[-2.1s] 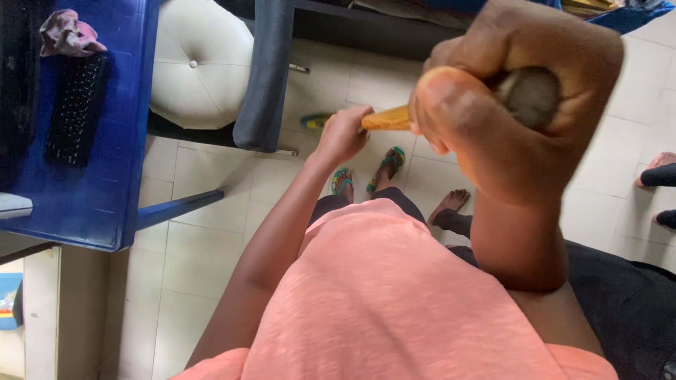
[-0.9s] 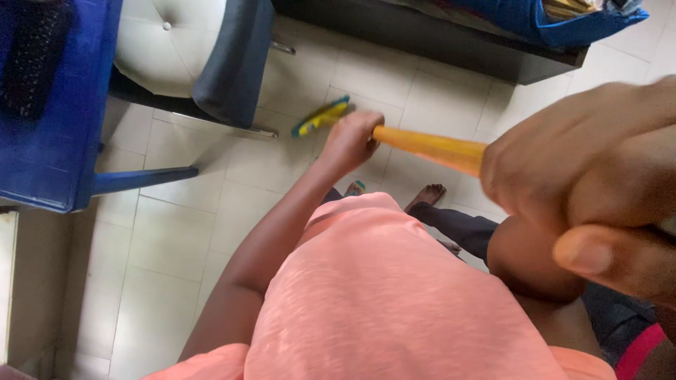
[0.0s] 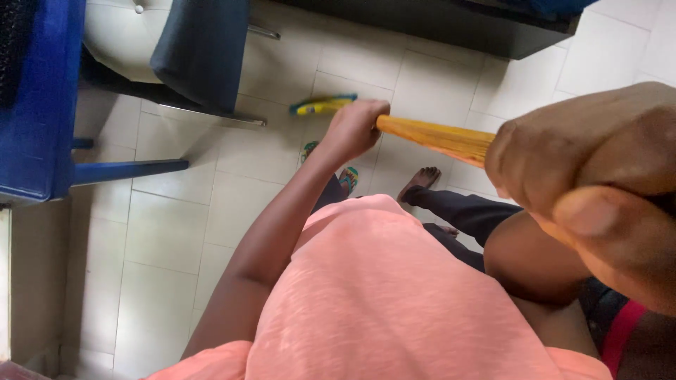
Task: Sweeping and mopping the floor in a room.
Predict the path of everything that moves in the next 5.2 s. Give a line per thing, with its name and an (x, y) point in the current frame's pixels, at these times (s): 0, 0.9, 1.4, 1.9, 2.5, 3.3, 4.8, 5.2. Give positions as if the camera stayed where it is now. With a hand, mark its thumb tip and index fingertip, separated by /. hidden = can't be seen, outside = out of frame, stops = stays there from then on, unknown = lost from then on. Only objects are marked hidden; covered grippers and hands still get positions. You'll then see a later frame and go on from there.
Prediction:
wooden-handled broom with yellow and blue head: (387, 123) (384, 146) (386, 119) (329, 148) (309, 129) (316, 151) outside outside
left hand: (378, 126)/(382, 120) (372, 145)/(383, 139) (394, 128)/(395, 114) (357, 160)/(350, 148) (349, 136)/(347, 121) (334, 158)/(341, 147) (455, 30)/(459, 22) (477, 32)/(479, 27)
right hand: (558, 193)/(591, 231) (609, 137)/(584, 199) (469, 120)/(460, 151) (436, 111)/(418, 164) (216, 131)/(287, 144) (461, 199)/(444, 252) outside outside

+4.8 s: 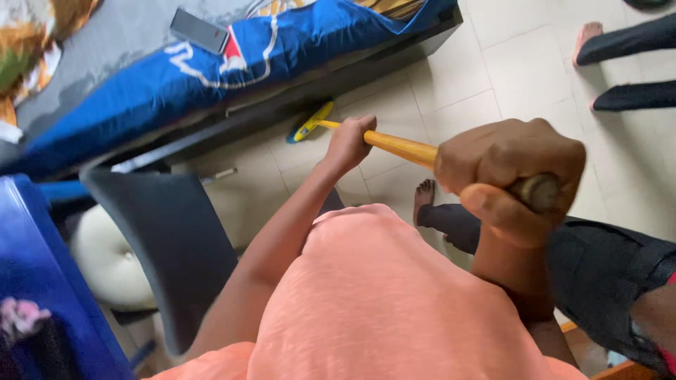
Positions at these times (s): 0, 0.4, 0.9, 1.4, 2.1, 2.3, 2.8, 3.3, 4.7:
wooden-handled broom with yellow and blue head: (375, 138) (389, 111) (411, 117) (423, 94) (491, 100) (489, 79) (513, 129) (516, 103) (408, 158)
left hand: (371, 134)/(370, 130) (388, 121)/(387, 118) (410, 133)/(413, 128) (415, 117)/(415, 112) (457, 121)/(458, 119) (459, 102)/(457, 98) (470, 155)/(467, 146) (470, 134)/(475, 120) (391, 173)/(402, 171)
right hand: (475, 186)/(507, 198) (468, 142)/(508, 158) (456, 140)/(465, 148) (490, 122)/(506, 143) (669, 112)/(672, 127) (616, 77)/(631, 98) outside outside (507, 140)/(489, 182)

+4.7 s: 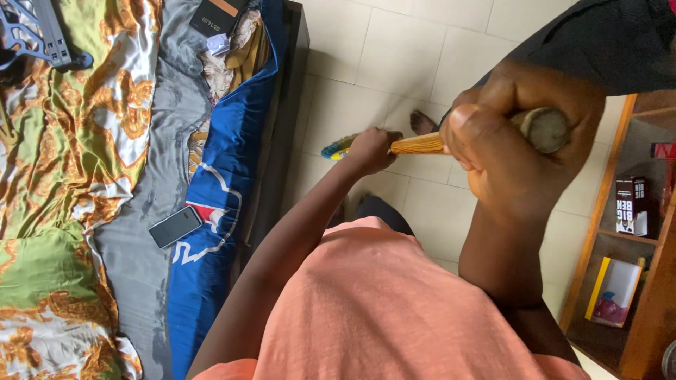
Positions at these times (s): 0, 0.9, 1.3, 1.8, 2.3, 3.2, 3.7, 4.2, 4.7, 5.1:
wooden-handled broom with yellow and blue head: (400, 147) (415, 168) (398, 169) (356, 148) (373, 186) (427, 219) (446, 190) (475, 248) (453, 253) (459, 288)
left hand: (395, 154)/(400, 144) (401, 167)/(403, 160) (391, 171)/(395, 162) (363, 147)/(363, 144) (380, 186)/(383, 184) (411, 211)/(414, 210) (419, 178)/(426, 181) (447, 235)/(453, 238) (419, 233)/(424, 233) (437, 271)/(445, 267)
right hand: (471, 107)/(495, 147) (505, 175)/(533, 209) (476, 219)/(494, 223) (443, 181)/(449, 194) (413, 256)/(424, 276) (542, 313)/(531, 342) (587, 254)/(571, 279) (625, 340)/(603, 357) outside outside

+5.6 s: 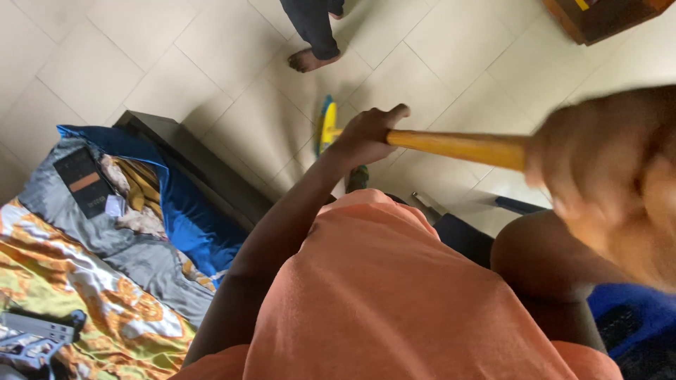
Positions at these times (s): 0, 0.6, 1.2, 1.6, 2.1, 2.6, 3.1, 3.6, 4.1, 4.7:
wooden-handled broom with yellow and blue head: (397, 138) (355, 163) (372, 186) (402, 192) (453, 203) (449, 207) (456, 185) (397, 115) (408, 110) (412, 110)
left hand: (397, 140)/(405, 117) (369, 158)/(373, 151) (387, 184)/(384, 172) (401, 187)/(400, 178) (434, 189)/(432, 181) (430, 194)/(427, 187) (437, 177)/(434, 171) (384, 133)/(382, 120) (403, 133)/(405, 125) (402, 135)/(398, 126)
right hand: (622, 134)/(584, 174) (363, 203)/(374, 234) (502, 301)/(477, 303) (467, 241)/(490, 278) (532, 280)/(576, 322) (560, 298)/(593, 334) (550, 283)/(571, 325) (617, 88)/(609, 106) (506, 56)/(506, 103) (654, 100)/(586, 101)

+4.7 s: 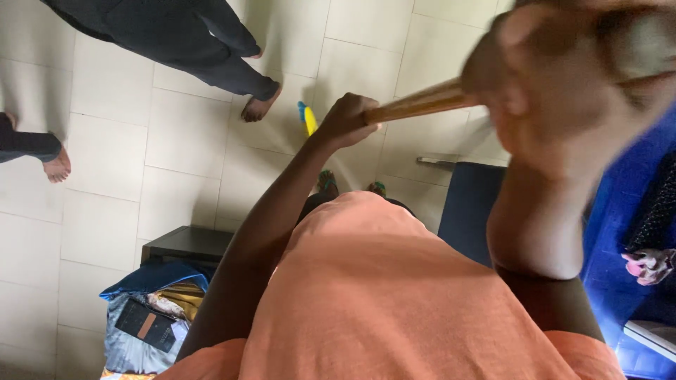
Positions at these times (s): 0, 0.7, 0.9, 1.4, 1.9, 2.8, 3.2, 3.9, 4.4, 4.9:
wooden-handled broom with yellow and blue head: (375, 115) (438, 124) (449, 145) (454, 144) (473, 128) (482, 151) (481, 130) (416, 131) (367, 127) (363, 68)
left hand: (380, 127)/(372, 122) (431, 124)/(420, 120) (433, 149)/(423, 139) (437, 139)/(425, 135) (456, 122)/(444, 121) (460, 144)/(450, 140) (467, 125)/(455, 120) (407, 132)/(398, 124) (371, 134)/(365, 123) (350, 93)/(353, 86)
right hand: (578, 32)/(519, 55) (515, 140)/(560, 165) outside (548, 190)/(592, 204) (538, 225)/(609, 230) (578, 217)/(626, 228) (526, 239)/(587, 245) (542, 206)/(608, 236) (508, 151)/(531, 164) outside

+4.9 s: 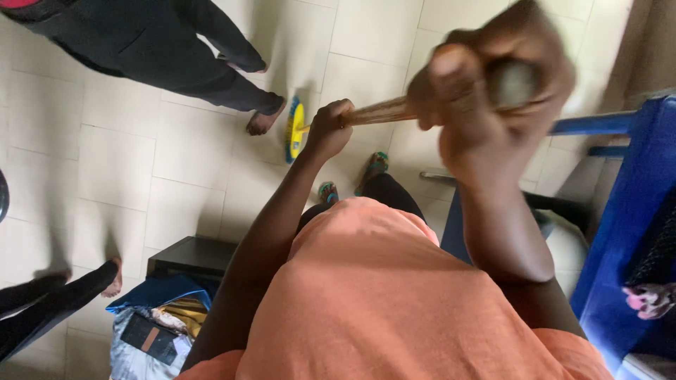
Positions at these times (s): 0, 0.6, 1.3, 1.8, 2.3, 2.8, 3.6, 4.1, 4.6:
wooden-handled broom with yellow and blue head: (355, 117) (462, 74) (471, 61) (448, 20) (427, 3) outside outside outside outside
left hand: (348, 123)/(351, 118) (431, 97)/(433, 92) (438, 86)/(439, 80) (414, 57)/(418, 50) (412, 50)/(410, 49) (418, 37)/(420, 25) (429, 27)/(424, 28) (395, 5)/outside (385, 7)/(382, 5)
right hand: (463, 56)/(477, 86) outside/(657, 33) outside outside outside outside outside outside outside

